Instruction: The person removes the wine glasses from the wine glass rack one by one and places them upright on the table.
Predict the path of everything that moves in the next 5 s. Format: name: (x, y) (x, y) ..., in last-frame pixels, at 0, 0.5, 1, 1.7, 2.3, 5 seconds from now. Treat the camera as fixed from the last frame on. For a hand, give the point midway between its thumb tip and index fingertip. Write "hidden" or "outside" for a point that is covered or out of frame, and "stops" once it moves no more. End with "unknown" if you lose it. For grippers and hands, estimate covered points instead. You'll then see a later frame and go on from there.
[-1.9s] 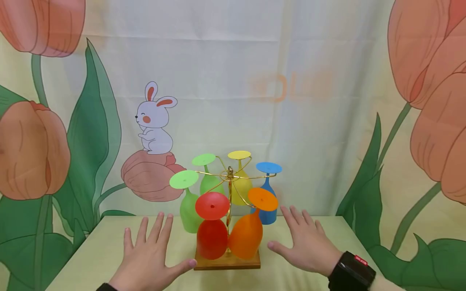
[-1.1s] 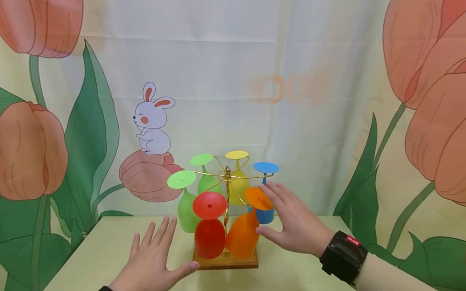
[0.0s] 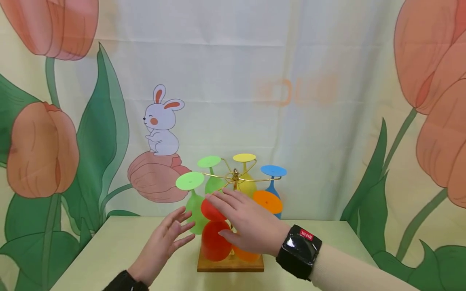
red plastic wine glass: (215, 232) (215, 232) (215, 232) (213, 231) (226, 221) (235, 274)
left hand: (187, 204) (201, 197) (181, 191) (169, 200) (170, 205) (231, 281)
right hand: (210, 208) (214, 205) (210, 207) (207, 198) (222, 186) unknown

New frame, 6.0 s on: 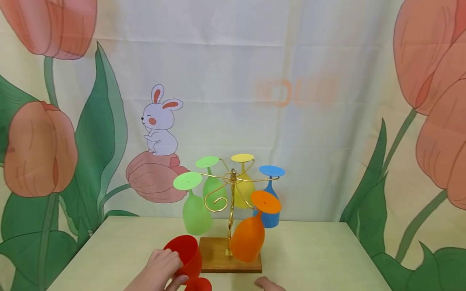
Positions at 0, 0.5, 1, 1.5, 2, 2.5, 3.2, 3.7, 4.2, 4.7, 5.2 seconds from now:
red plastic wine glass: (189, 263) (149, 252) (121, 245) (121, 249) stops
left hand: (188, 265) (153, 243) (132, 238) (132, 240) (141, 225) (195, 212) (224, 196) (222, 196) stops

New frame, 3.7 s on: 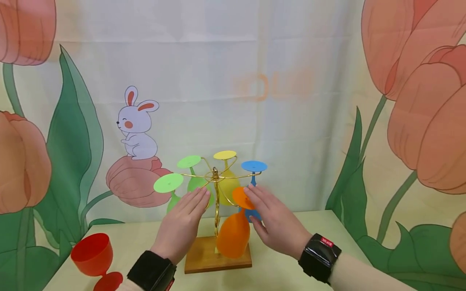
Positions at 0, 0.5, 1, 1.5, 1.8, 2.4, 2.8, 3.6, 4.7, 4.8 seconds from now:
orange plastic wine glass: (237, 226) (235, 227) (231, 230) (229, 220) (235, 216) (265, 227) (273, 257) (249, 279) (246, 266) (246, 267)
left hand: (203, 196) (201, 196) (201, 196) (201, 197) (200, 196) (201, 196) (201, 196) (209, 200) (237, 271) (235, 272)
right hand: (241, 198) (241, 197) (232, 197) (228, 187) (238, 183) (266, 192) (274, 217) (259, 258) (248, 265) (247, 267)

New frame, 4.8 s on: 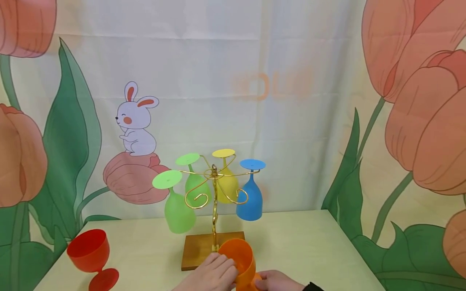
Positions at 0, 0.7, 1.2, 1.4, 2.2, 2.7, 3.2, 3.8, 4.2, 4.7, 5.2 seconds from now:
orange plastic wine glass: (244, 264) (184, 263) (147, 242) (144, 242) (137, 231) (138, 231) (133, 231) stops
left hand: (233, 269) (183, 264) (154, 237) (153, 233) (147, 221) (147, 217) (159, 206) (204, 199) (211, 195) (203, 193) (202, 194)
right hand: (244, 265) (253, 248) (261, 242) (264, 243) (266, 247) (265, 248) (265, 247) (262, 242) (263, 211) (255, 179) (241, 161)

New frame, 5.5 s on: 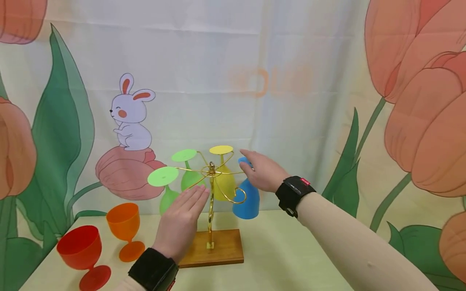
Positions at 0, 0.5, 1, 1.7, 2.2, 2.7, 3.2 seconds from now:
blue plastic wine glass: (246, 193) (245, 195) (243, 196) (251, 199) (239, 197) (238, 184) (256, 185)
right hand: (235, 157) (237, 164) (245, 165) (248, 169) (233, 166) (235, 156) (254, 158)

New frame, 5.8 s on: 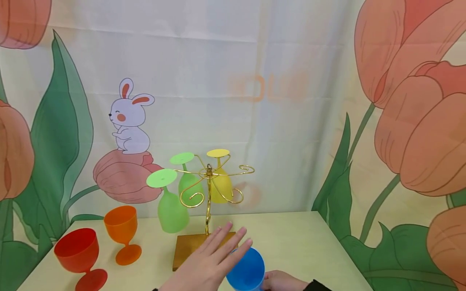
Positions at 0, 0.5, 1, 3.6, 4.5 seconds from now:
blue plastic wine glass: hidden (252, 271) (240, 271) (76, 272) (78, 262)
left hand: (239, 255) (245, 271) (235, 277) (101, 267) (206, 195)

